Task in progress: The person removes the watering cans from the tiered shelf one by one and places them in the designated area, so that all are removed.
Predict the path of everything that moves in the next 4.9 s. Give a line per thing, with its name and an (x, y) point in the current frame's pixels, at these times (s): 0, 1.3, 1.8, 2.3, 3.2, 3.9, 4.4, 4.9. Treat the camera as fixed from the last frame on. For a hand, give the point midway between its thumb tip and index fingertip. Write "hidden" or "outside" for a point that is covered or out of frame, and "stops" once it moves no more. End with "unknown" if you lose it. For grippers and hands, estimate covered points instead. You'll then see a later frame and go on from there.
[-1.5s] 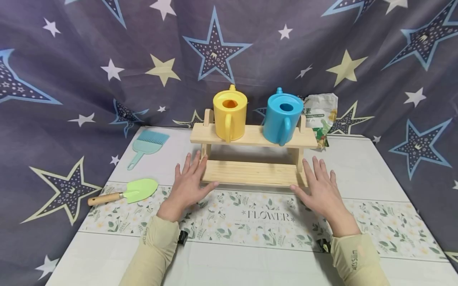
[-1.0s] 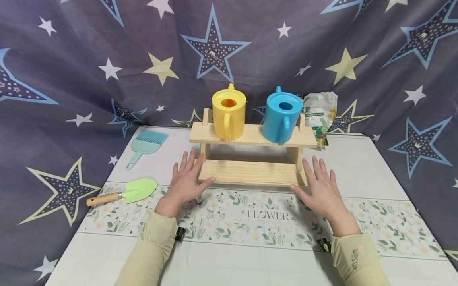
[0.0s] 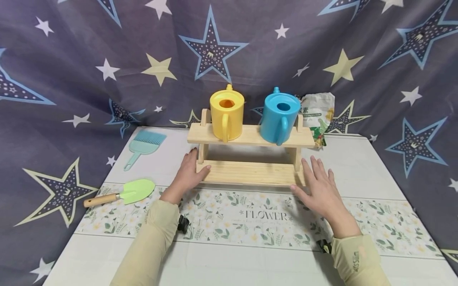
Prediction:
right hand: (291, 171) (292, 156) (292, 146) (288, 138) (281, 135) (275, 134) stops

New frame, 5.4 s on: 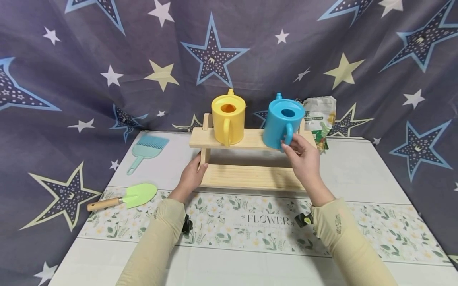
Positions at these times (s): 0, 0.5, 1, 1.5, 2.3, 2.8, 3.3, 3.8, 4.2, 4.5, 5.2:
blue watering can: (283, 123) (286, 124) (295, 125) (303, 125) (321, 130) (330, 134) (335, 135) (342, 139) (347, 141) (347, 143) (349, 150)
right hand: (278, 139) (284, 140) (295, 142) (303, 143) (321, 149) (329, 153) (335, 154) (342, 158) (346, 160) (347, 161) (349, 167)

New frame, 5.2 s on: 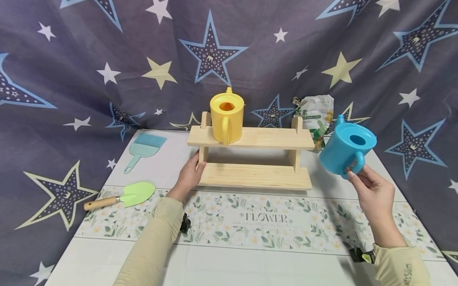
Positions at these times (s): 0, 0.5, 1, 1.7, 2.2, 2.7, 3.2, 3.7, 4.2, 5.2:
blue watering can: (346, 149) (347, 153) (347, 157) (345, 160) (342, 162) (341, 163) (340, 164) (337, 169) (333, 172) (333, 173)
right hand: (346, 166) (347, 169) (345, 173) (343, 177) (339, 179) (339, 180) (337, 181) (334, 185) (331, 187) (329, 194)

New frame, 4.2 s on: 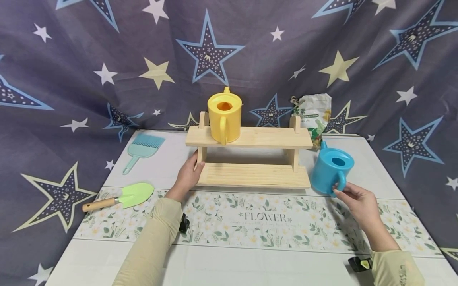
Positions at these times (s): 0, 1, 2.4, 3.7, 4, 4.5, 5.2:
right hand: (330, 185) (328, 193) (358, 177) (316, 167) (310, 163) (300, 160) (284, 157)

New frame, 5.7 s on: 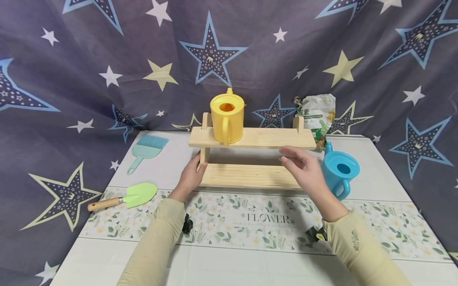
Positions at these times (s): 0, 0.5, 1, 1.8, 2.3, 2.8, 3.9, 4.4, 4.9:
right hand: (277, 153) (271, 151) (270, 150) (263, 147) (253, 146) (244, 146) (226, 141) (222, 139) (218, 137)

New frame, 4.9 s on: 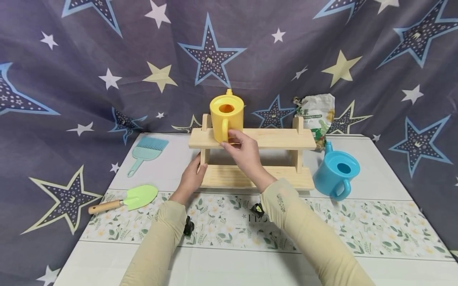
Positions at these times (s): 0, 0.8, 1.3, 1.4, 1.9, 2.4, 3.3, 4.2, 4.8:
yellow watering can: (227, 118) (227, 118) (227, 118) (227, 118) (228, 121) (237, 124) (258, 128) (283, 132) (300, 136)
right hand: (218, 138) (219, 137) (224, 137) (226, 136) (232, 136) (241, 140) (262, 146) (288, 153) (303, 157)

